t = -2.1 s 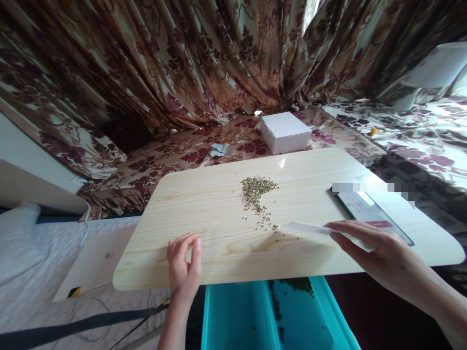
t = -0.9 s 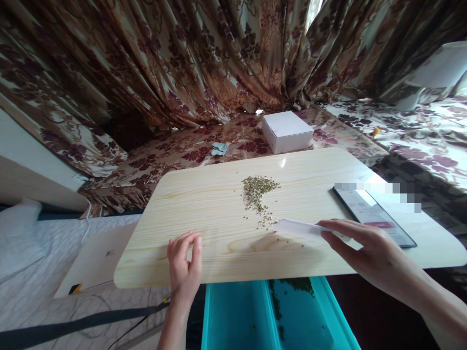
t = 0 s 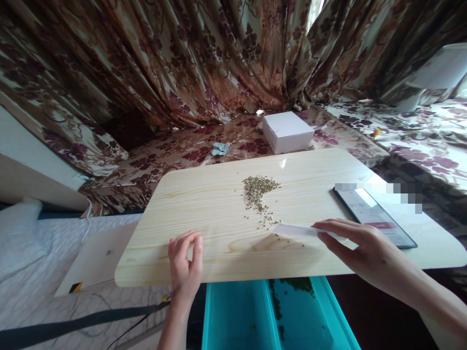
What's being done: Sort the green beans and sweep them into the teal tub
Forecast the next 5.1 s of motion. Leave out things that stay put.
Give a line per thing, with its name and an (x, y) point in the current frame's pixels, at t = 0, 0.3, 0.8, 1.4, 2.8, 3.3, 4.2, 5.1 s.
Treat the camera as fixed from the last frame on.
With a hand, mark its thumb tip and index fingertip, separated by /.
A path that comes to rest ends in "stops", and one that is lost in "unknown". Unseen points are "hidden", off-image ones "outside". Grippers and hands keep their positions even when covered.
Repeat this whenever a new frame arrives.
right hand: (322, 231)/(307, 229) (323, 229)/(309, 227) (322, 233)/(308, 231) (322, 229)/(309, 228) (326, 225)/(314, 224) (324, 230)/(311, 227) (326, 227)/(313, 227) (321, 223)/(308, 226)

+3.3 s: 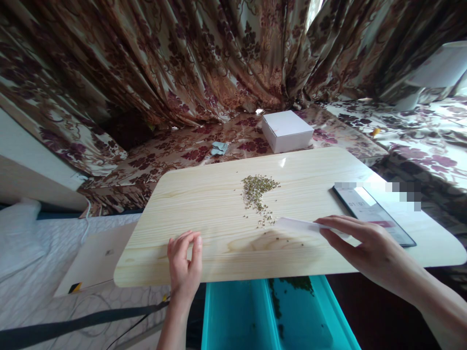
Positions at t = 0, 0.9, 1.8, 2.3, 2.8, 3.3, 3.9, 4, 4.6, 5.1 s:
white plastic scraper card: (308, 229) (313, 227) (308, 225) (306, 228) (332, 249) (314, 233) (288, 228) (289, 229) (303, 233) (320, 243)
right hand: (323, 229)/(310, 226) (325, 226)/(313, 226) (321, 222)/(308, 225) (319, 225)/(306, 226) (351, 256)/(337, 242) (329, 240)/(314, 234) (303, 223)/(293, 226) (304, 226)/(294, 228) (323, 233)/(310, 231) (338, 246)/(320, 239)

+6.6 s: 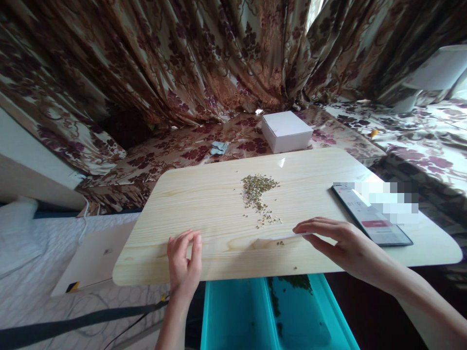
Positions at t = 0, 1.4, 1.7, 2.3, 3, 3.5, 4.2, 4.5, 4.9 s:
white plastic scraper card: (287, 235) (309, 220) (313, 228) (303, 221) (304, 229) (313, 237) (301, 229) (298, 231) (307, 220)
right hand: (305, 231)/(292, 235) (326, 219)/(316, 218) (329, 226)/(318, 225) (318, 220)/(306, 219) (319, 228)/(306, 228) (326, 235)/(314, 236) (314, 229)/(303, 227) (311, 228)/(300, 225) (321, 221)/(313, 217)

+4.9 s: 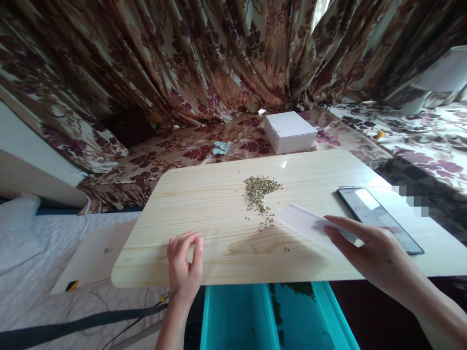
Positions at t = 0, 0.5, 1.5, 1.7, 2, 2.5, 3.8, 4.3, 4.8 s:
white plastic scraper card: (312, 226) (307, 229) (302, 228) (306, 229) (305, 228) (300, 223) (294, 230) (297, 232) (297, 234)
right hand: (328, 227)/(318, 222) (323, 229)/(310, 224) (317, 226)/(304, 222) (319, 226)/(307, 223) (318, 226)/(305, 223) (313, 220)/(301, 216) (306, 228)/(294, 229) (311, 232)/(299, 232) (311, 233)/(299, 233)

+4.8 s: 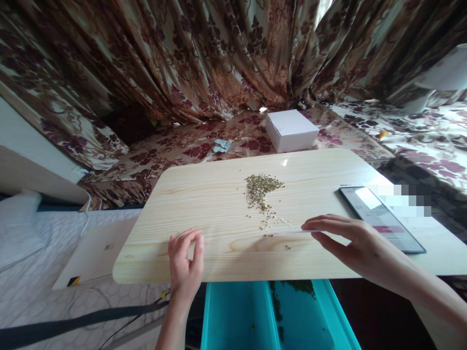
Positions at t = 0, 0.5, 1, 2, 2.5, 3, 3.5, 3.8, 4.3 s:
white plastic scraper card: (299, 232) (285, 230) (292, 232) (271, 258) (297, 243) (307, 251) (322, 292) (306, 229) (296, 223)
right hand: (313, 231)/(301, 231) (301, 226)/(288, 229) (309, 228)/(295, 233) (295, 238)/(276, 250) (315, 237)/(299, 241) (324, 250)/(304, 248) (349, 285)/(328, 286) (325, 236)/(310, 229) (312, 225)/(297, 222)

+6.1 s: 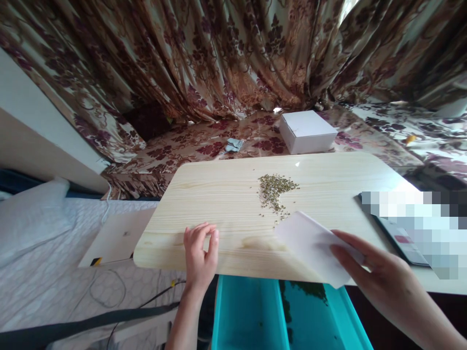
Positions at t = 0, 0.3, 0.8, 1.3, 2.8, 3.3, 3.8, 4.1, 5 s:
white plastic scraper card: (317, 247) (318, 237) (315, 231) (317, 231) (310, 232) (309, 226) (307, 231) (307, 232) (296, 282)
right hand: (329, 250)/(320, 238) (334, 234)/(325, 227) (330, 229)/(317, 222) (334, 232)/(321, 223) (326, 230)/(316, 224) (323, 225)/(310, 219) (323, 230)/(308, 225) (322, 233)/(306, 230) (309, 265)/(290, 260)

